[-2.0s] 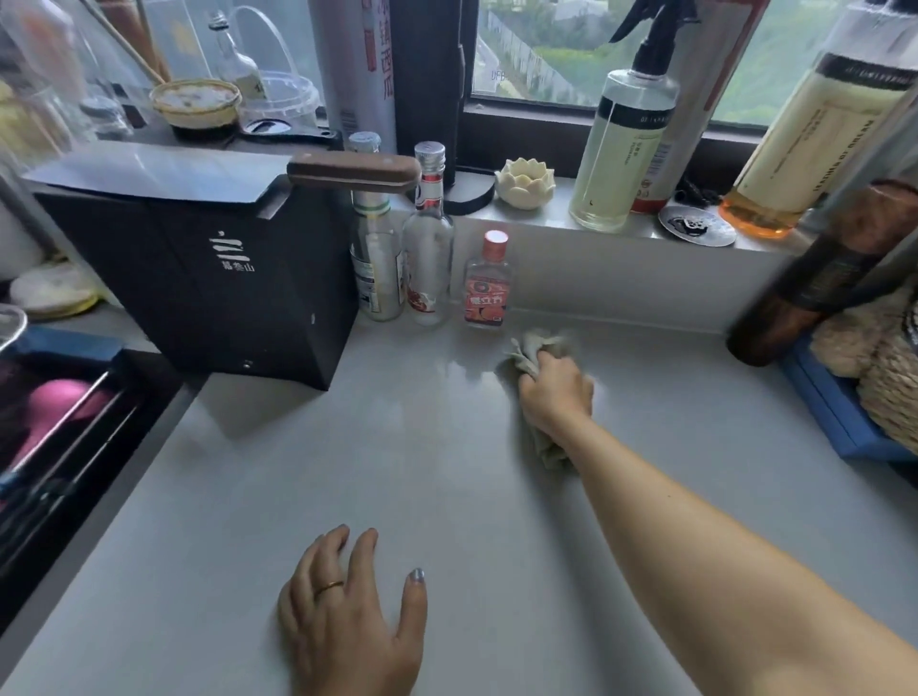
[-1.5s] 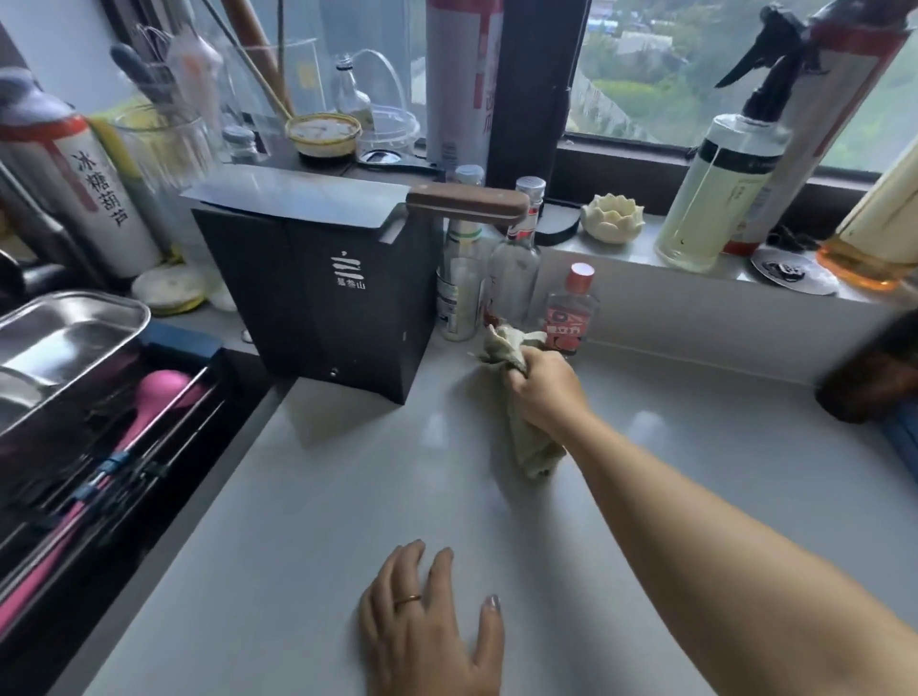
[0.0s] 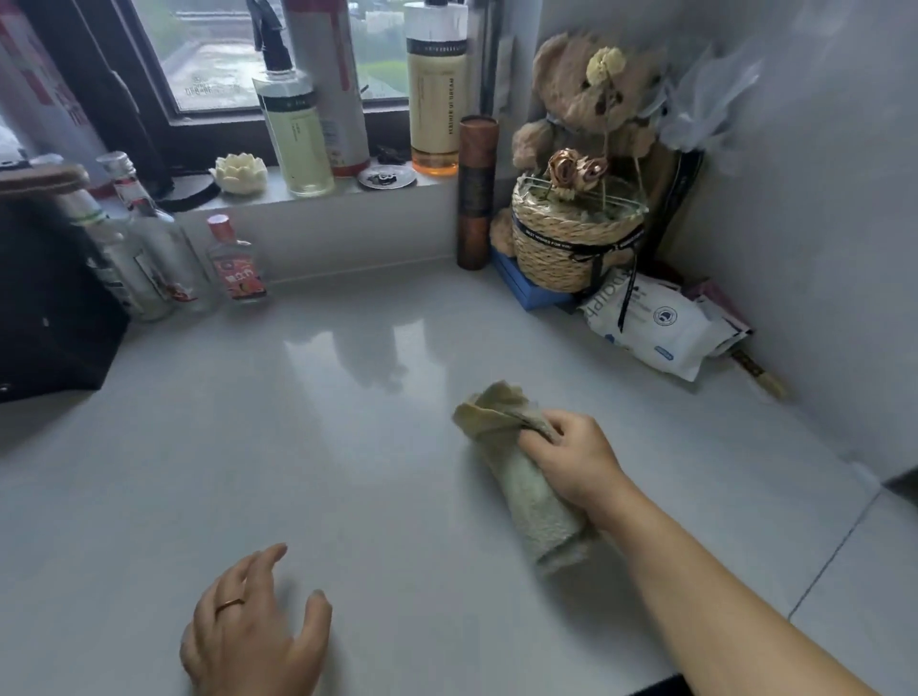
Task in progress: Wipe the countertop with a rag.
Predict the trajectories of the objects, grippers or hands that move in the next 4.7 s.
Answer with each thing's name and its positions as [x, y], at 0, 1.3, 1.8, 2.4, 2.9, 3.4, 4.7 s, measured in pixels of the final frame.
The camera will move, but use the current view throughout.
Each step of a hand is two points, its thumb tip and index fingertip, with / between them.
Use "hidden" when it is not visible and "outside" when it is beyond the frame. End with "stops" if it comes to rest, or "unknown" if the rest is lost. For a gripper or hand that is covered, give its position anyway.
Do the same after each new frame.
green cleaning rag: [525, 476] [361, 554] [123, 652] outside [306, 529] [118, 542] outside
left hand: [326, 595]/[290, 551] outside unknown
right hand: [522, 439]/[522, 455] [305, 556]/[350, 500] [85, 685]/[105, 584] outside/[266, 640] [293, 526]/[318, 479] [97, 537]/[118, 497] outside

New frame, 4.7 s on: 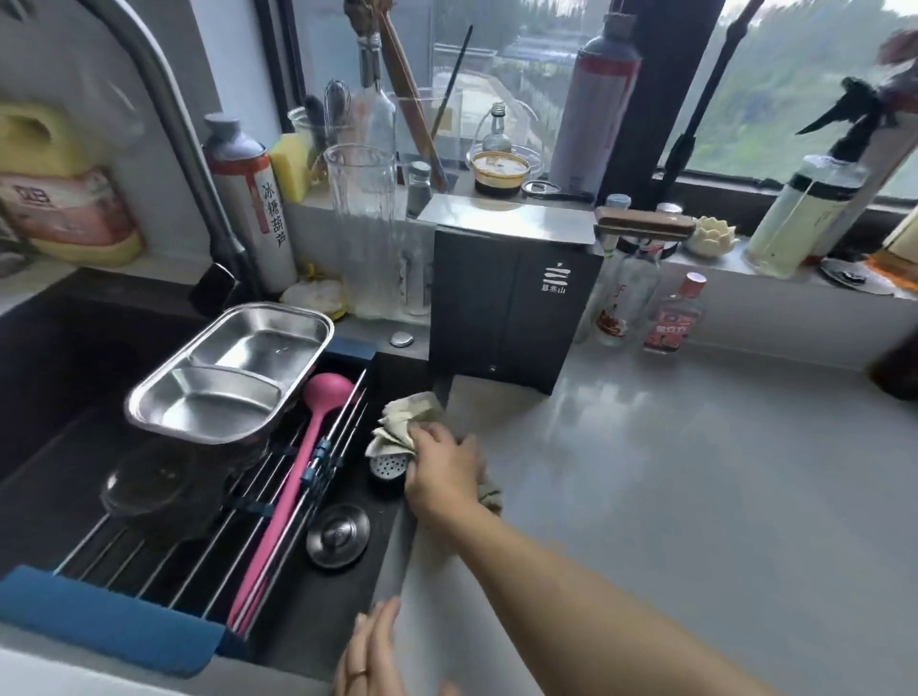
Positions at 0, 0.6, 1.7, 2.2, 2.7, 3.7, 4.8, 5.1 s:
green cleaning rag: [427, 448] [401, 630] outside outside outside outside outside [630, 609]
left hand: [476, 681]/[422, 616] [276, 637]/[280, 578] outside/[378, 667] outside outside outside/[917, 676] outside outside
right hand: [420, 454]/[411, 424] [393, 630]/[380, 630] outside outside outside outside outside [598, 603]/[590, 526]

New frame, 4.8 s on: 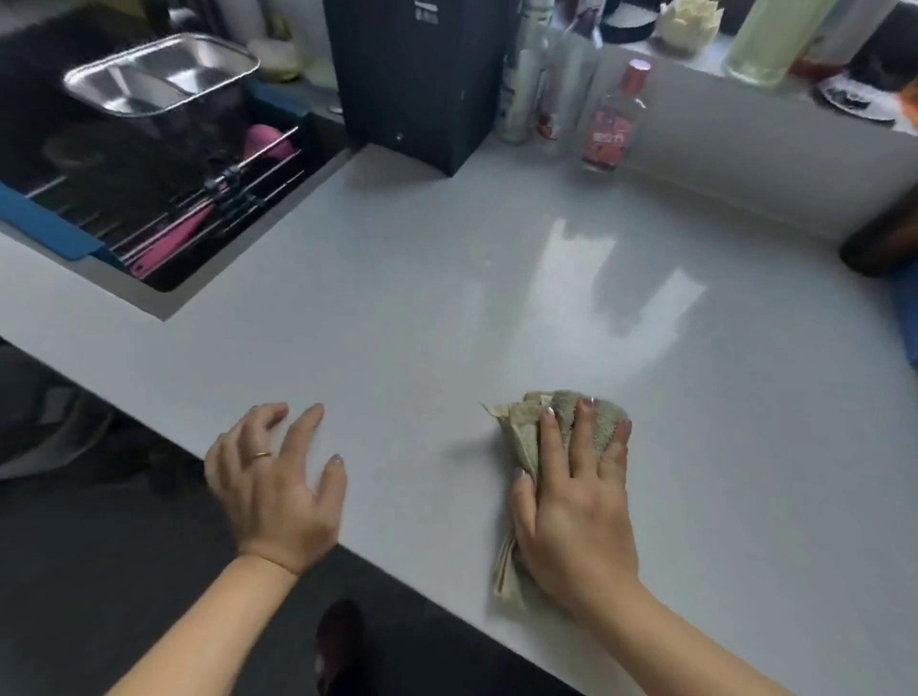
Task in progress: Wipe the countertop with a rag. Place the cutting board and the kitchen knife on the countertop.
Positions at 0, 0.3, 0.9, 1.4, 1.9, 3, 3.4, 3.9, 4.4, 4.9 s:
green cleaning rag: [552, 474] [412, 325] [358, 422] [549, 327] [460, 289] outside outside stops
left hand: [333, 454]/[314, 422] [341, 462]/[324, 425] [201, 318]/[214, 301] [215, 329]/[226, 304] [438, 313]/[423, 296] [863, 485]/[813, 436] [734, 506]/[762, 464] outside outside unknown
right hand: [526, 473]/[551, 434] [388, 315]/[414, 267] [326, 407]/[359, 365] [540, 306]/[569, 271] [441, 292]/[456, 248] outside outside outside unknown

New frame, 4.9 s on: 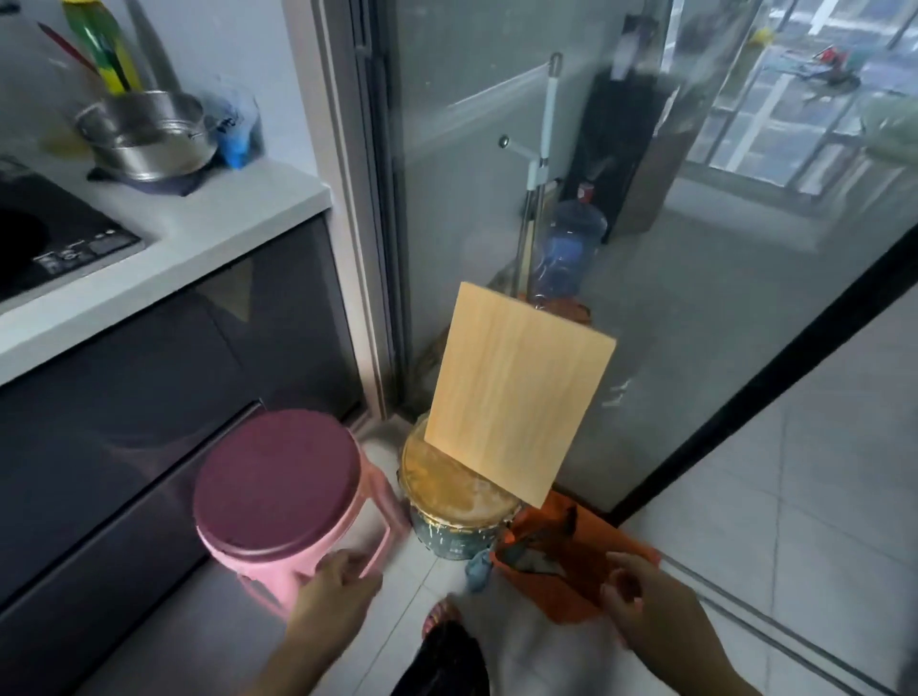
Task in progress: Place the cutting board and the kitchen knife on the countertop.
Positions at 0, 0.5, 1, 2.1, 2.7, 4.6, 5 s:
wooden cutting board: [518, 392] [514, 380] [507, 414] outside hidden hidden hidden
left hand: [379, 569]/[372, 552] [472, 425]/[466, 412] [534, 513]/[520, 488] unknown
right hand: [600, 590]/[596, 557] [576, 340]/[589, 304] [555, 381]/[566, 362] unknown

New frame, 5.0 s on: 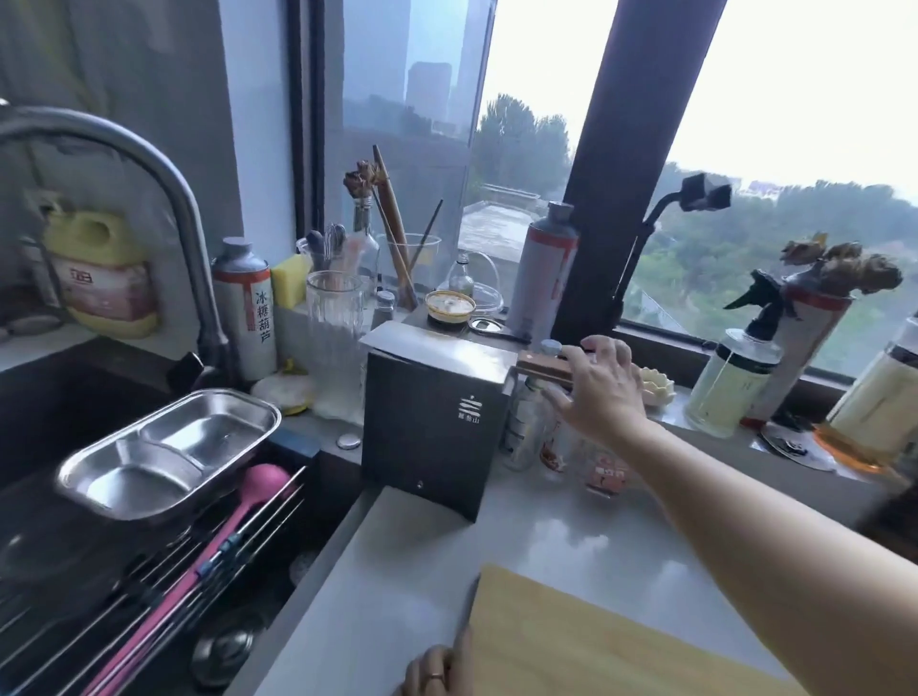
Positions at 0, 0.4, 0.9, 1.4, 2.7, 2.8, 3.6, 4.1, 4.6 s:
cleaver with wooden handle: [470, 357] [471, 360] [775, 576] outside outside outside outside hidden hidden
right hand: [544, 382]/[561, 346] [522, 375]/[543, 366] [825, 667]/[838, 664] outside outside outside outside unknown

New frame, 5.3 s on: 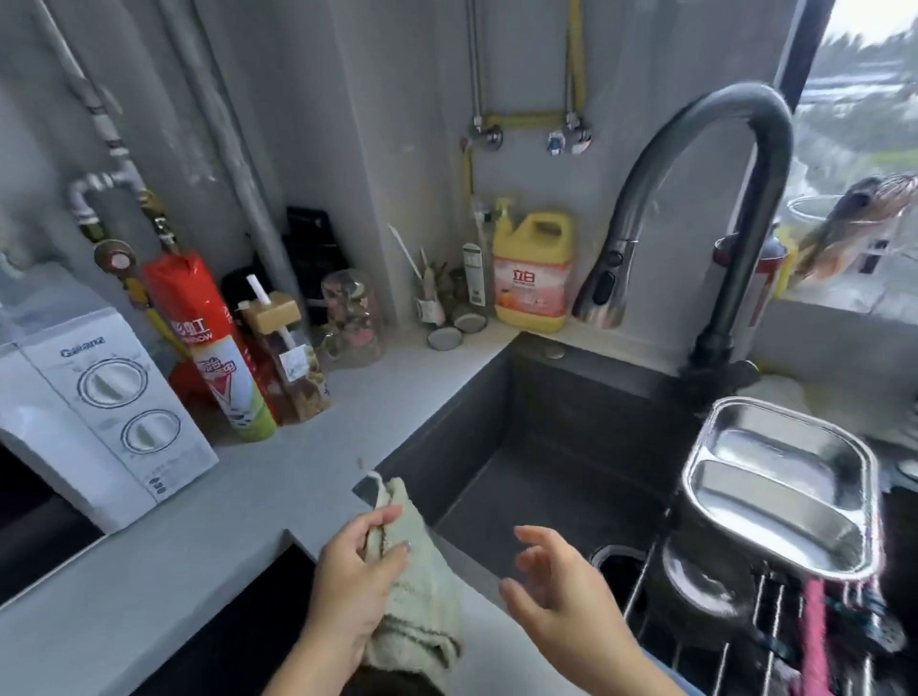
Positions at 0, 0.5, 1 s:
green cleaning rag: [412, 588] [396, 402] [414, 383]
left hand: [407, 548]/[408, 514] [398, 393]/[405, 366] [405, 388]/[412, 369]
right hand: [493, 578]/[504, 524] [517, 517]/[496, 514] [498, 569]/[510, 552]

